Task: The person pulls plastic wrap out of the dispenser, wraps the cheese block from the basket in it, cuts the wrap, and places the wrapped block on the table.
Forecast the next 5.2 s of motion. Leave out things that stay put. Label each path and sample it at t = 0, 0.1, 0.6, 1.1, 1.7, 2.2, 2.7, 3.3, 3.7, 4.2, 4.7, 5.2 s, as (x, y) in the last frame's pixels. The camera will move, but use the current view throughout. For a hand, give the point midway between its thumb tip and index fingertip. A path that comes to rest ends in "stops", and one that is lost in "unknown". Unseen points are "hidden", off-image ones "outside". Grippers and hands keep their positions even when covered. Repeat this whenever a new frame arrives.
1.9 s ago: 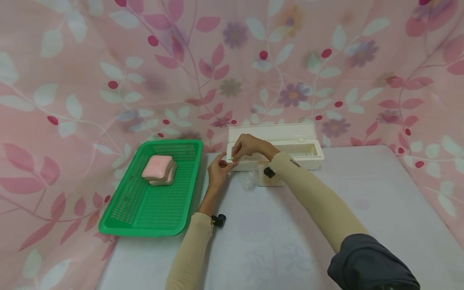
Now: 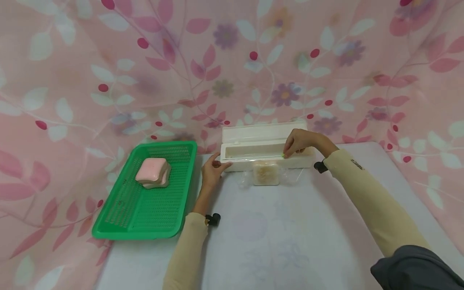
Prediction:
small green slide cutter: (284, 155) (289, 155) (306, 154) (311, 154) stops
left hand: (224, 157) (225, 158) (225, 158) (225, 158) (225, 158) (225, 161) (225, 161) (224, 160) (225, 160) (229, 162) (230, 164) (232, 167)
right hand: (283, 156) (290, 156) (307, 155) (314, 154) (313, 155) (313, 156) (310, 156) (311, 158) (310, 156) (307, 157) (304, 161) (303, 163)

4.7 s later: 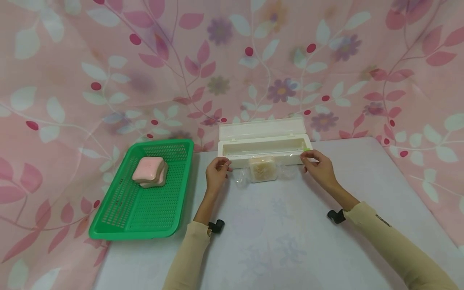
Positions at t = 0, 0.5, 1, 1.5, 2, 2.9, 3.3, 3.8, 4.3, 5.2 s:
pale yellow cheese block: (262, 169) (262, 169) (262, 169) (262, 169) (262, 169) (262, 170) (263, 170) (263, 170) (262, 175) (267, 197)
sheet of clear plastic wrap: (265, 168) (264, 169) (265, 171) (264, 170) (263, 171) (262, 170) (263, 170) (263, 170) (262, 175) (267, 200)
left hand: (227, 161) (229, 165) (233, 170) (240, 172) (247, 171) (247, 170) (248, 169) (248, 168) (248, 165) (263, 179)
right hand: (301, 157) (301, 160) (297, 167) (285, 174) (278, 174) (277, 174) (277, 175) (276, 177) (275, 181) (277, 211)

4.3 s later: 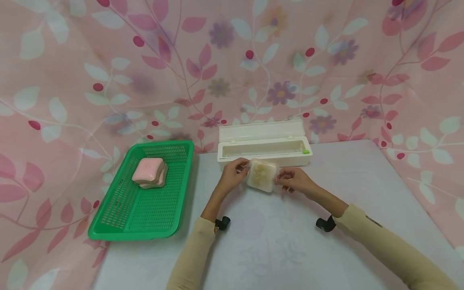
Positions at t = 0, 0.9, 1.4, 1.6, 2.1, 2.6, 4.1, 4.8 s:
pale yellow cheese block: (262, 176) (266, 198) (268, 206) stops
sheet of clear plastic wrap: (262, 176) (267, 200) (268, 208) stops
left hand: (248, 166) (263, 180) (270, 188) (271, 189) (274, 185) (259, 184) (262, 235) (259, 232)
right hand: (275, 182) (276, 212) (273, 222) (273, 225) (272, 230) (270, 246) (276, 238) (278, 235)

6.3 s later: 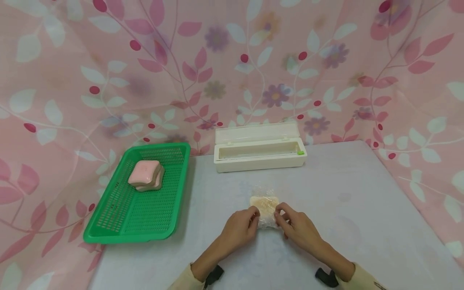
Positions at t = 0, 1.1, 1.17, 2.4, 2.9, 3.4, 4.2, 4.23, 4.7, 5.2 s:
left hand: (257, 220) (253, 221) (253, 221) (262, 221) (261, 222) (253, 218) (259, 223) (259, 223) (262, 226) (254, 240)
right hand: (273, 216) (274, 217) (274, 217) (285, 205) (285, 206) (284, 207) (285, 209) (285, 209) (285, 209) (276, 218)

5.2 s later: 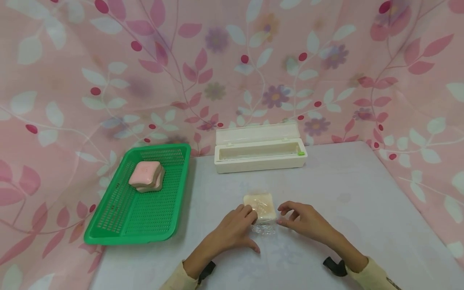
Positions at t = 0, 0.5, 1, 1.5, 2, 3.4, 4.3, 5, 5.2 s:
left hand: (254, 241) (247, 228) (250, 229) (248, 223) (248, 219) (246, 216) (253, 224) stops
right hand: (277, 219) (274, 234) (274, 234) (274, 224) (274, 216) (269, 211) (265, 219) stops

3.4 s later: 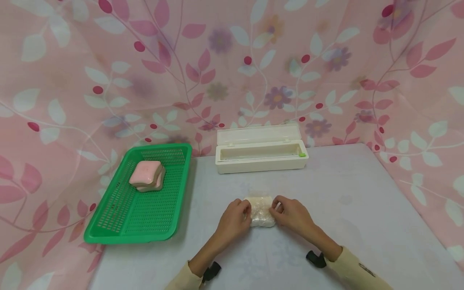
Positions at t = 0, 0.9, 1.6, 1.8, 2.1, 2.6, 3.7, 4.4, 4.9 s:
pale yellow cheese block: (260, 211) (259, 211) (259, 210) (259, 211) (259, 210) (259, 209) (261, 220) (262, 224) (262, 225)
sheet of clear plastic wrap: (260, 211) (259, 211) (259, 210) (259, 211) (259, 210) (259, 209) (261, 220) (262, 224) (262, 225)
left hand: (247, 217) (254, 225) (254, 225) (252, 224) (250, 218) (248, 214) (247, 205) (257, 231) (256, 234)
right hand: (270, 212) (266, 220) (264, 221) (265, 224) (269, 220) (268, 214) (270, 204) (268, 226) (268, 229)

